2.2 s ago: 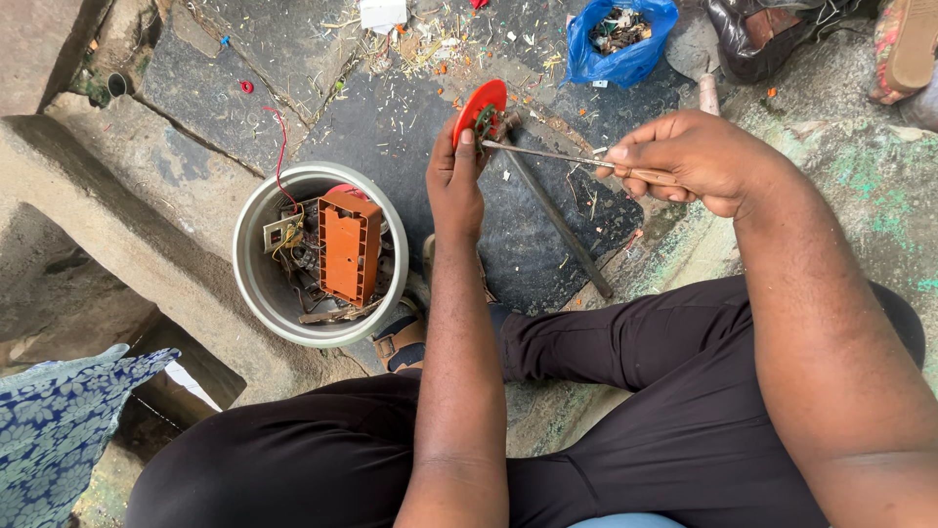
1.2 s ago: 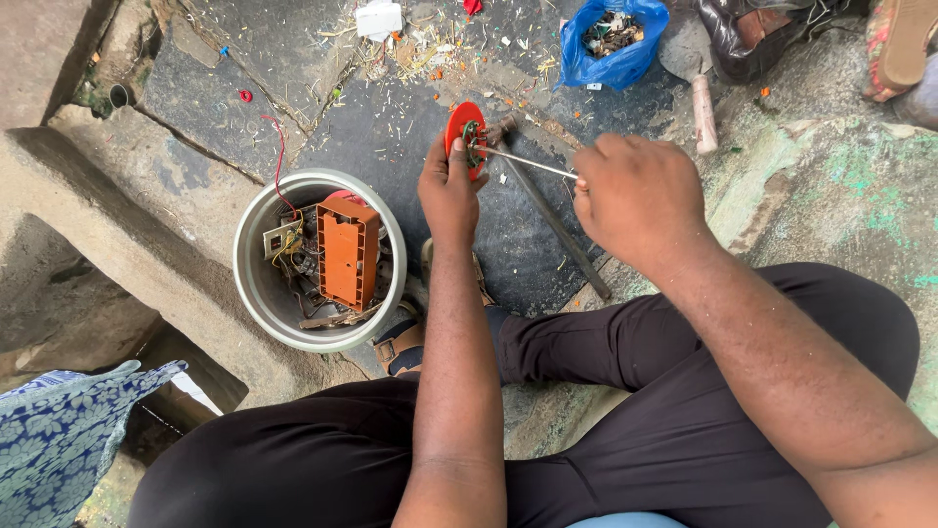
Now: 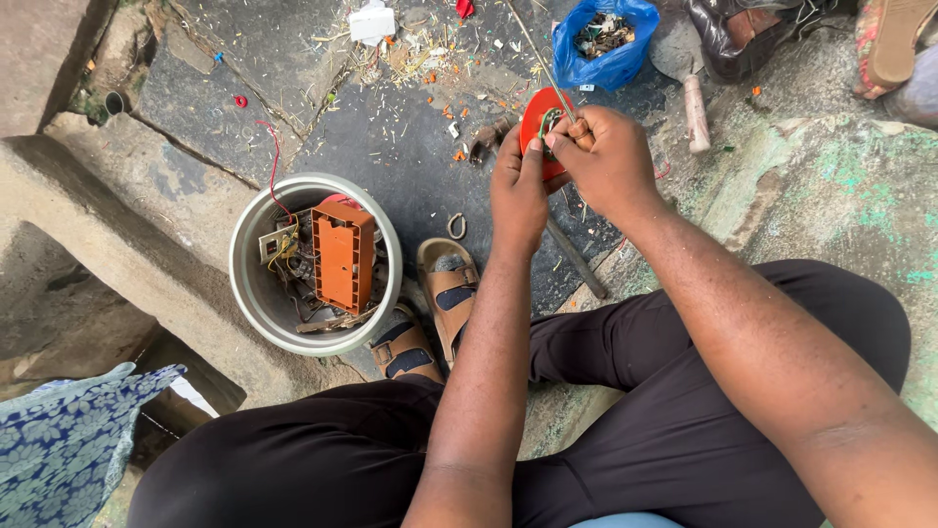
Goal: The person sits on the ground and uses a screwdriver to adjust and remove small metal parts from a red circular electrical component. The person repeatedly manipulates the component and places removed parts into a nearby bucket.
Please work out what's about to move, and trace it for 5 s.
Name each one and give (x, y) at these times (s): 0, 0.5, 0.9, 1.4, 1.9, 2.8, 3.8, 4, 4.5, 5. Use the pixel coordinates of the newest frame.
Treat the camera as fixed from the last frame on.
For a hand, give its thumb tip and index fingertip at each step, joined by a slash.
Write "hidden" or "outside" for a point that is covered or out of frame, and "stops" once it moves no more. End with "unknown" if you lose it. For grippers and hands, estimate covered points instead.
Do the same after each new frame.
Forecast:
red circular electrical component: (547, 132) (526, 131) (459, 128) (462, 126) (464, 126) (462, 137) stops
long wooden-handled screwdriver: (557, 91) (577, 116) (564, 144) (566, 150) (566, 149) (566, 170) (566, 172) (566, 171) (576, 164) (573, 161)
left hand: (534, 141)/(540, 117) (509, 140)/(518, 123) (445, 141)/(447, 121) (445, 140)/(445, 122) (446, 141)/(444, 120) (452, 154)/(443, 135) (451, 153)/(443, 134) (453, 152)/(445, 133) (462, 155)/(457, 135) (460, 156)/(454, 136)
right hand: (552, 139)/(566, 143) (555, 147)/(571, 111) (590, 163)/(584, 140) (598, 159)/(587, 146) (595, 160)/(586, 145) (573, 182)/(591, 174) (583, 188)/(593, 166) (588, 184)/(591, 160) (593, 171)/(608, 156) (576, 168)/(589, 163)

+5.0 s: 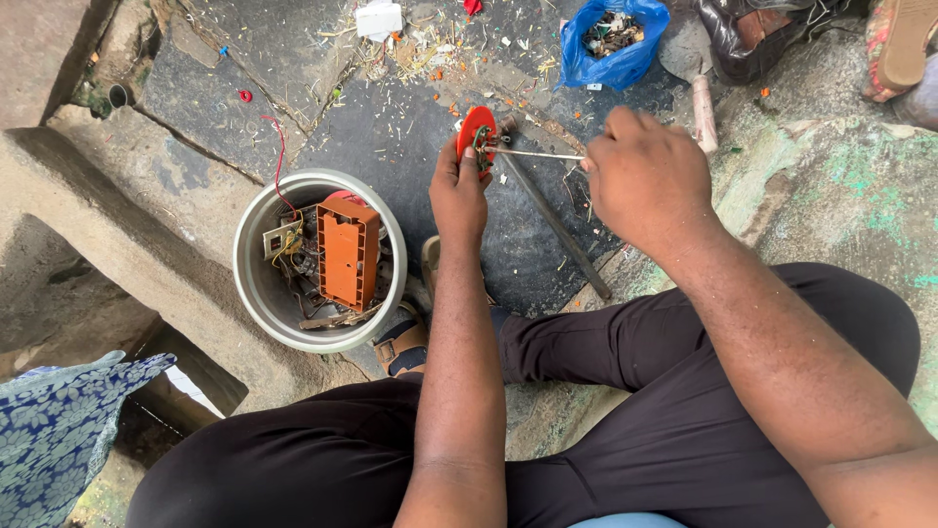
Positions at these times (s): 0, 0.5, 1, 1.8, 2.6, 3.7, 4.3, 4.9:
red circular electrical component: (476, 138) (520, 140) (553, 140) (544, 143) (548, 142) (543, 144) (550, 138) (548, 146)
long wooden-handled screwdriver: (583, 158) (607, 130) (580, 133) (566, 143) (583, 145) (582, 144) (550, 142) (588, 107)
left hand: (468, 153)/(462, 133) (502, 145)/(510, 129) (539, 149)/(544, 124) (535, 152)/(538, 129) (537, 153)/(539, 128) (534, 153)/(538, 130) (545, 150)/(552, 134) (527, 151)/(537, 130)
right hand: (587, 166)/(599, 161) (561, 144)/(572, 140) (553, 150)/(564, 148) (553, 157)/(566, 144) (550, 150)/(569, 156) (551, 153)/(565, 145) (567, 152)/(558, 137) (568, 145)/(569, 132)

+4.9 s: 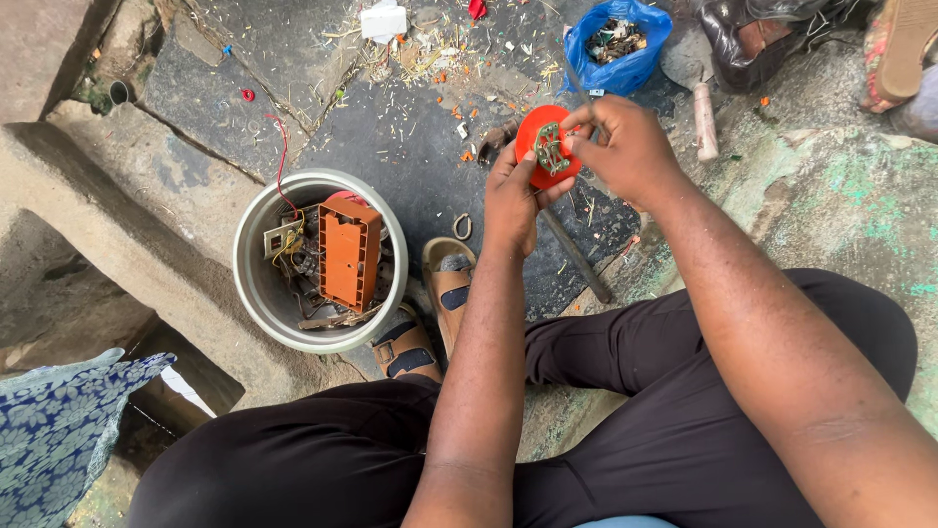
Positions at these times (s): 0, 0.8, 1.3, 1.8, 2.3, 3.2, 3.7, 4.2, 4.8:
red circular electrical component: (550, 147) (558, 154) (565, 156) (569, 162) (581, 168) (662, 115) (665, 108) (559, 136) (508, 177)
long wooden-handled screwdriver: (589, 109) (645, 96) (621, 127) (616, 134) (614, 137) (700, 100) (712, 95) (631, 90) (561, 143)
small metal part: (553, 155) (607, 118) (591, 144) (584, 149) (571, 152) hidden hidden hidden hidden
left hand: (529, 151)/(539, 131) (534, 159)/(525, 122) (536, 157)/(537, 126) (536, 160)/(545, 149) (561, 145)/(558, 148) (590, 47)/(587, 42) (585, 65)/(583, 60) (533, 131)/(530, 122) (485, 171)/(475, 164)
right hand: (569, 146)/(570, 133) (606, 102)/(610, 101) (589, 138)/(593, 134) (585, 146)/(588, 143) (582, 156)/(586, 153) (674, 101)/(669, 105) (682, 92)/(677, 98) (598, 109)/(591, 86) (537, 160)/(539, 152)

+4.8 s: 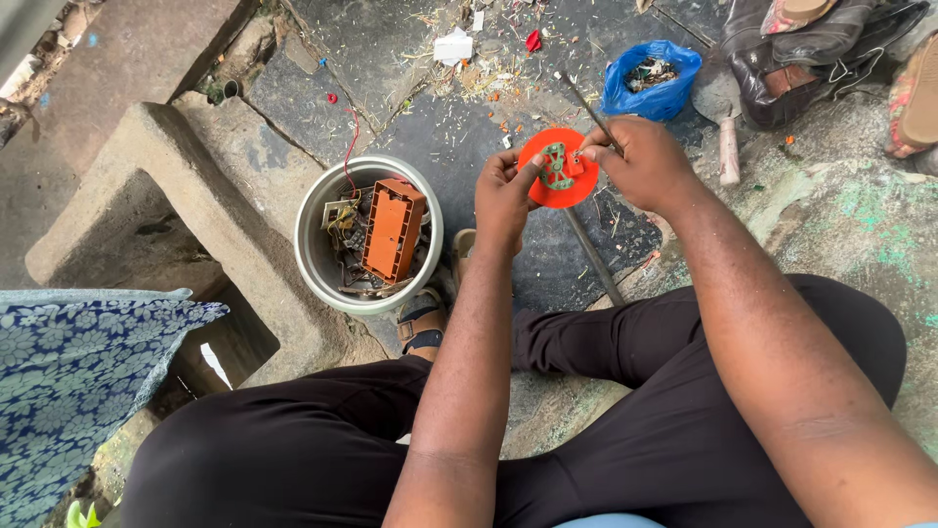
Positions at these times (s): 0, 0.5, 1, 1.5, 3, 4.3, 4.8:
red circular electrical component: (558, 167) (555, 173) (549, 178) (528, 167) (490, 155) (500, 158) (497, 160)
long wooden-handled screwdriver: (613, 141) (595, 141) (595, 146) (629, 167) (605, 155) stops
left hand: (539, 158)/(529, 154) (531, 157)/(532, 153) (532, 168)/(536, 155) (528, 164)/(501, 149) (496, 158)/(483, 158) (508, 165)/(492, 149) (507, 169)/(490, 157)
right hand: (588, 153)/(591, 147) (583, 155)/(588, 150) (577, 162)/(582, 159) (607, 168)/(611, 144) (611, 163)/(613, 153) (605, 168)/(617, 168) (601, 161)/(617, 159)

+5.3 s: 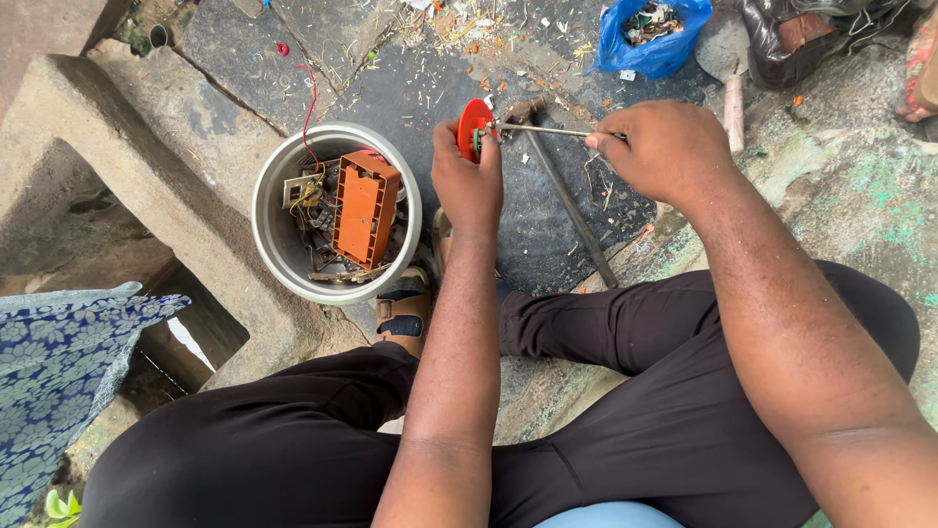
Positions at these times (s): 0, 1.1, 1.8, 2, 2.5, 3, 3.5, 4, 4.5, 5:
long wooden-handled screwdriver: (591, 133) (591, 133) (593, 134) (595, 139) (603, 147) (603, 156) (601, 157) (614, 158) (610, 146) (609, 147)
left hand: (485, 134)/(462, 126) (487, 137)/(466, 127) (490, 138)/(470, 127) (492, 141)/(472, 125) (488, 138)/(466, 119) (490, 149)/(472, 128) (488, 146)/(471, 129) (494, 142)/(473, 120) stops
right hand: (591, 140)/(606, 143) (591, 140)/(609, 143) (594, 140)/(610, 142) (605, 150)/(621, 153) (615, 162)/(606, 138) (614, 174)/(607, 151) (612, 172)/(606, 158) (616, 168)/(605, 163) (627, 161)/(617, 150) (629, 163)/(619, 150)

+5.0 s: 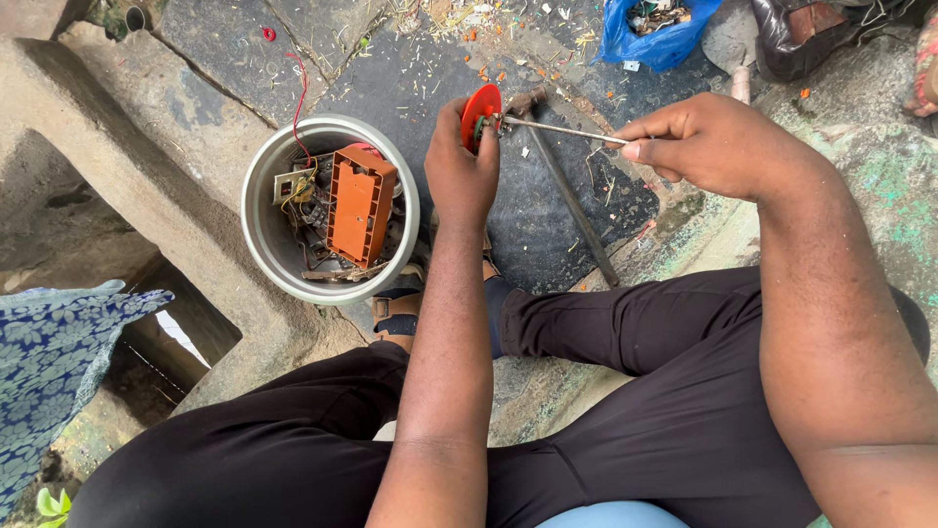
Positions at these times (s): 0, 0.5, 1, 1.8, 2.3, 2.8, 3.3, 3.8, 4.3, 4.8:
red circular electrical component: (482, 116) (482, 117) (483, 128) (463, 127) (467, 133) (465, 125) (474, 129) (476, 140) (492, 166) (508, 162)
long wooden-handled screwdriver: (607, 138) (608, 138) (602, 154) (579, 158) (580, 160) (577, 157) (588, 159) (588, 169) (631, 136) (620, 146)
left hand: (486, 128)/(465, 104) (488, 130)/(465, 104) (487, 139)/(474, 116) (467, 140)/(454, 116) (472, 143)/(455, 120) (471, 139)/(454, 119) (478, 144)/(462, 119) (479, 156)/(467, 131) (493, 156)/(481, 145) (477, 160)/(488, 142)
right hand: (627, 154)/(617, 140) (626, 156)/(616, 142) (620, 170)/(616, 154) (593, 179)/(588, 158) (603, 182)/(588, 159) (605, 165)/(584, 170) (599, 174)/(588, 167) (596, 187)/(591, 167) (629, 152)/(638, 139) (632, 169)/(635, 144)

